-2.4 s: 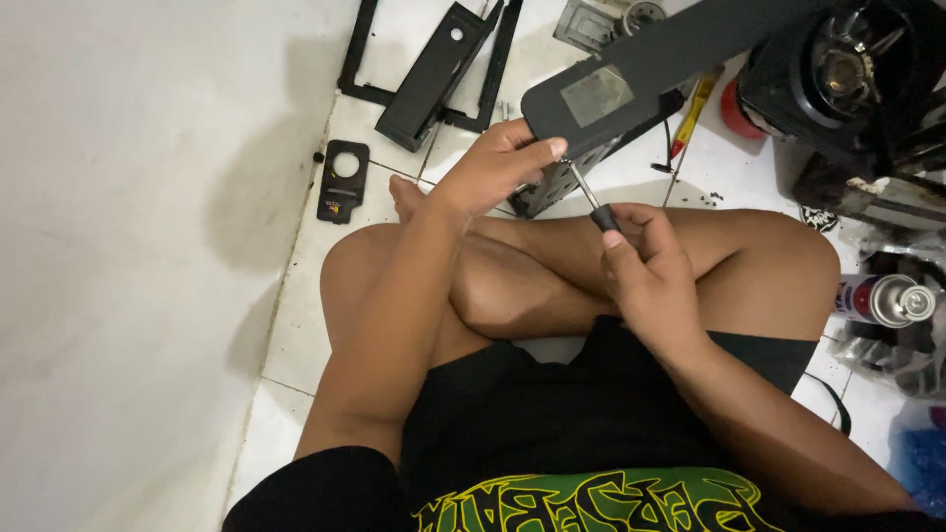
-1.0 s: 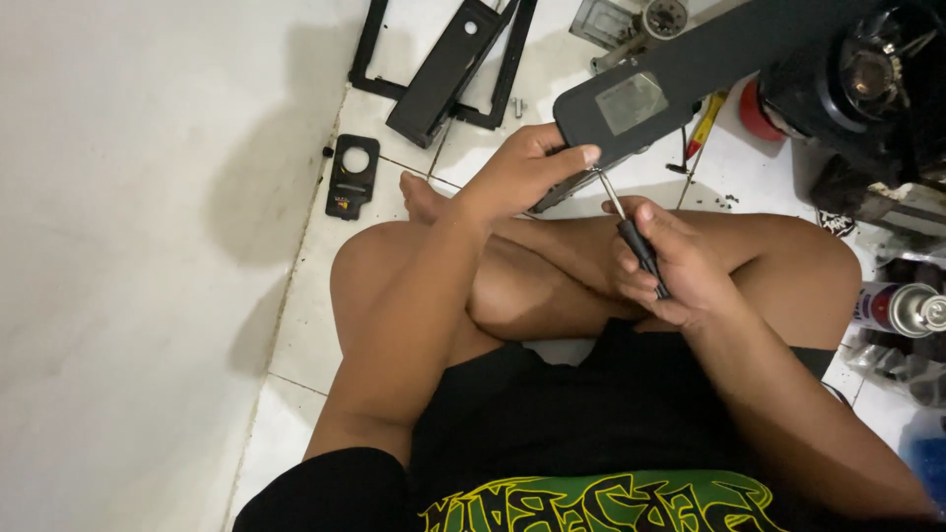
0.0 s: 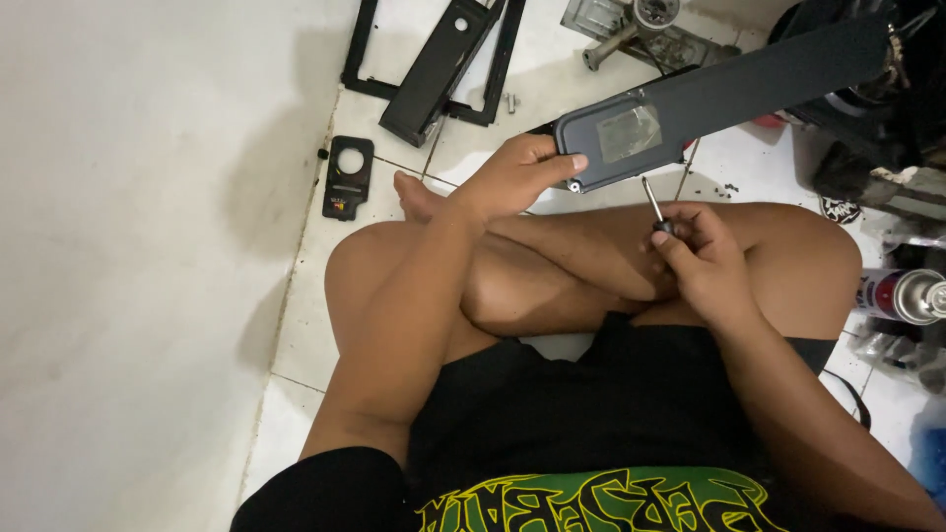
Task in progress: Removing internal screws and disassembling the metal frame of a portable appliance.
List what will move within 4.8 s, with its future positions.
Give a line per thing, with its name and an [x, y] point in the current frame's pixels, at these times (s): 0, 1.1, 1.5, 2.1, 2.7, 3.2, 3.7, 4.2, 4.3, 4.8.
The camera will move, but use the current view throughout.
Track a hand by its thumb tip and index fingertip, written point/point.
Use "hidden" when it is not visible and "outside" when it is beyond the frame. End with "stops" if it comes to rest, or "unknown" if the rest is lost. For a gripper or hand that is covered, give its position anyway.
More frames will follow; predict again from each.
metal stove chassis with black side panels: [702, 103] [700, 103] [699, 100] [699, 98] [702, 97] [700, 97] [694, 96] [693, 92] [694, 88] [637, 69]
black-handled screwdriver: [661, 223] [653, 226] [650, 225] [649, 224] [652, 223] [650, 223] [648, 223] [648, 219] [648, 214] [746, 176]
left hand: [580, 163]/[583, 174] [585, 207]/[577, 179] [593, 206]/[584, 174] [597, 203]/[606, 164] [595, 199]/[609, 169] [593, 198]/[608, 168] [590, 197]/[604, 169] [594, 194]/[602, 166] [591, 188]/[599, 160] [560, 153]/[569, 137]
right hand: [655, 236]/[656, 210] [649, 236]/[651, 210] [644, 237]/[647, 211] [644, 235]/[647, 210] [640, 236]/[649, 210] [646, 228]/[641, 206] [652, 223]/[640, 205] [640, 225]/[638, 203] [638, 224]/[638, 198] [751, 194]/[749, 175]

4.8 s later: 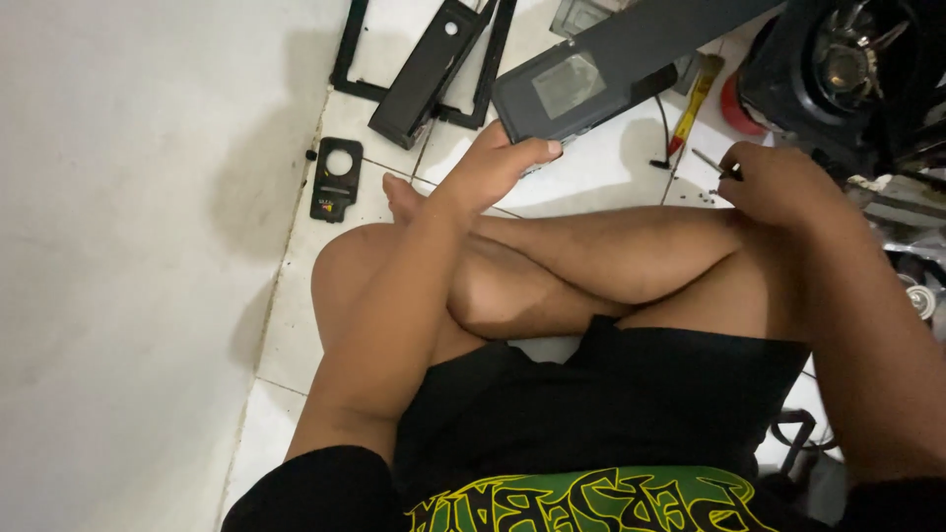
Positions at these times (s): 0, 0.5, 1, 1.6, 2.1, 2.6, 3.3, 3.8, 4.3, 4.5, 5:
metal stove chassis with black side panels: [621, 66] [629, 61] [640, 63] [611, 55] [647, 103] [653, 147] [637, 183] [632, 185] [656, 154] [659, 126] [739, 163]
black-handled screwdriver: [729, 173] [720, 184] [718, 192] [717, 202] [693, 179] [693, 179] [693, 179] [693, 179] [693, 179] [693, 179] hidden
left hand: [548, 148]/[557, 133] [551, 157]/[559, 145] [554, 155]/[564, 141] [549, 138]/[559, 123] [623, 195]/[620, 173] [619, 248]/[616, 224] [596, 218]/[602, 212] [525, 185]/[520, 169] [548, 185]/[542, 145] [567, 196]/[555, 159] [578, 164]/[585, 183]
right hand: [734, 190]/[732, 172] [714, 194]/[729, 202] [715, 192]/[721, 182] [694, 181]/[707, 161] [661, 118]/[667, 111] [632, 165]/[747, 106] [661, 153]/[762, 115] [685, 168]/[750, 117] [746, 92]/[827, 23] [716, 28]/outside [914, 67]/[904, 44]

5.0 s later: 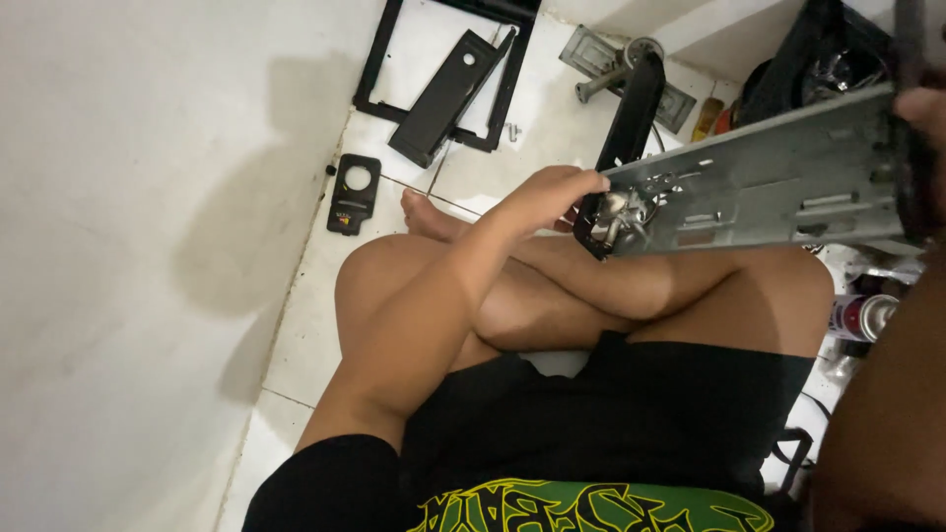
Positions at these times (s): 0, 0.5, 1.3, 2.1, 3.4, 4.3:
metal stove chassis with black side panels: [746, 185] [719, 177] [623, 138] [626, 141] [618, 138] [619, 141]
left hand: [597, 179]/[601, 198] [556, 117]/[567, 131] [527, 104]/[522, 64] [511, 93]/[513, 61] [487, 75]/[501, 65] [501, 88]/[501, 65]
right hand: [905, 103]/[895, 83] [908, 155]/[923, 57] [751, 111]/[722, 76] [753, 107]/[728, 65] [782, 91]/[720, 67] [761, 109]/[721, 64]

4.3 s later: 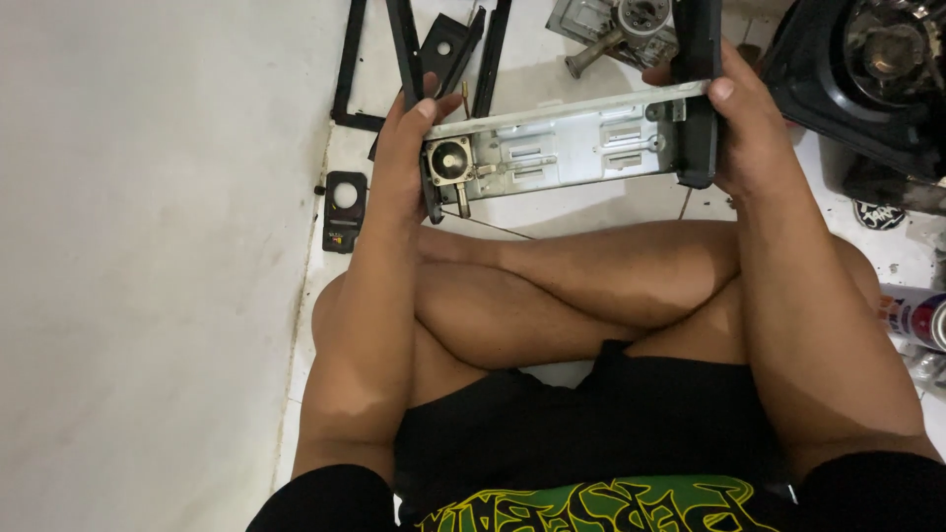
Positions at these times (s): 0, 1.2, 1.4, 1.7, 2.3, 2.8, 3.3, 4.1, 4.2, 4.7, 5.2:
metal stove chassis with black side panels: [566, 145] [573, 144] [577, 138] [592, 94] [701, 101] [756, 102] [724, 93] [750, 78] [744, 77] [739, 88] [736, 87]
long black panel with round hole: [433, 74] [433, 74] [433, 74] [433, 74] [433, 74] [433, 74] [426, 88] [431, 134] stops
left hand: [423, 111]/[433, 78] [419, 102]/[437, 75] [427, 116]/[434, 83] [413, 123]/[424, 77] [522, 199]/[512, 116] [479, 140]/[458, 107] [448, 141]/[420, 119] [396, 181]/[388, 185] [388, 190]/[384, 195] [410, 210]/[397, 208] [411, 204]/[407, 205]
right hand: [720, 92]/[682, 34] [727, 82]/[697, 19] [789, 59]/[710, 12] [823, 48]/[712, 2] [712, 106]/[716, 74] [781, 90]/[774, 71] [748, 89]/[742, 77] [775, 79]/[761, 72] [772, 78]/[760, 75] [764, 83]/[752, 79] [764, 82]/[752, 81]

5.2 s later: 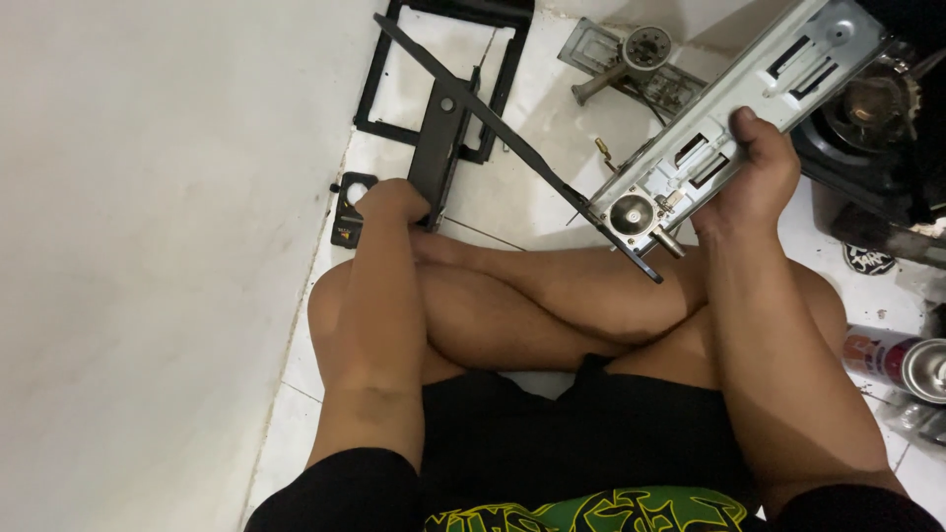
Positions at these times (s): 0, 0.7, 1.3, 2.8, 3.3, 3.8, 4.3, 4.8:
metal stove chassis with black side panels: [727, 124] [726, 121] [712, 122] [688, 108] [722, 119] [741, 112] [739, 113] [749, 114]
long black panel with round hole: [438, 151] [434, 130] [396, 113] [387, 138] stops
left hand: [411, 210]/[408, 210] [432, 172]/[431, 155] [410, 142]/[386, 115] [563, 209]/[534, 135] [586, 253]/[550, 138] [571, 271]/[566, 146] [531, 238]/[523, 179] [527, 237]/[521, 180]
right hand: [753, 122]/[743, 120] [752, 124]/[740, 120] [727, 128]/[721, 120] [699, 116]/[692, 102] [715, 112]/[717, 101] [728, 111]/[731, 99] [727, 107]/[730, 111] [748, 121]/[738, 111]

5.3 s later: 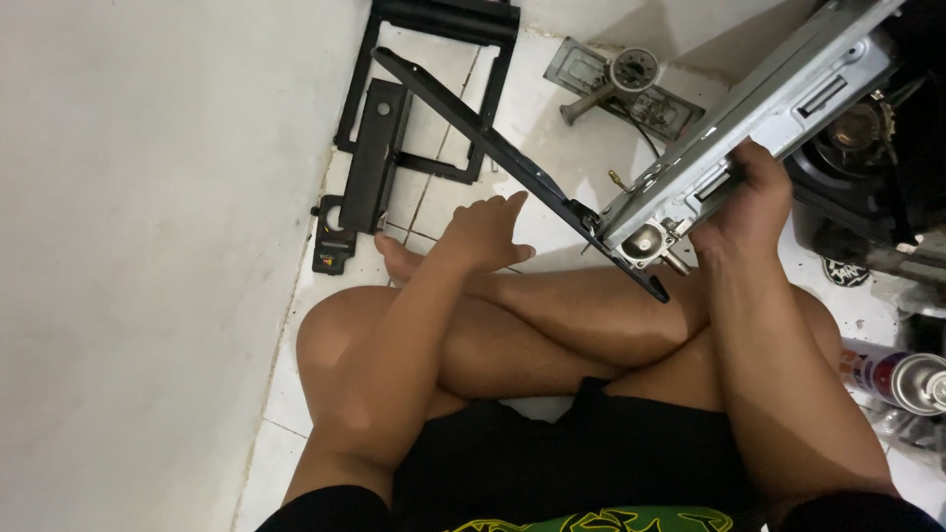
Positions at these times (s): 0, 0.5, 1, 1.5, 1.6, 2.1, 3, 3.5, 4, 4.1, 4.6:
metal stove chassis with black side panels: [742, 140] [747, 125] [756, 118] [749, 113] [754, 110] [755, 124] [691, 135] stops
gas burner on metal bracket: [624, 86] [624, 86] [625, 68] [617, 77] [614, 65] outside outside [411, 73] [476, 110] [474, 109] [478, 88]
left hand: [524, 253]/[519, 198] [571, 192]/[561, 143] [581, 112]/[582, 86] [580, 105]/[578, 105] [570, 99]/[571, 96] [390, 67]/[384, 40] [336, 108]/[345, 62] [458, 163]/[426, 129] [525, 161]/[499, 144] [531, 157]/[500, 137] [524, 151]/[489, 124]
right hand: [745, 149]/[728, 130] [749, 136]/[729, 121] [747, 130]/[728, 110] [741, 127]/[722, 108] [747, 125]/[729, 107] [743, 133]/[728, 119] [693, 147]/[687, 134] stops

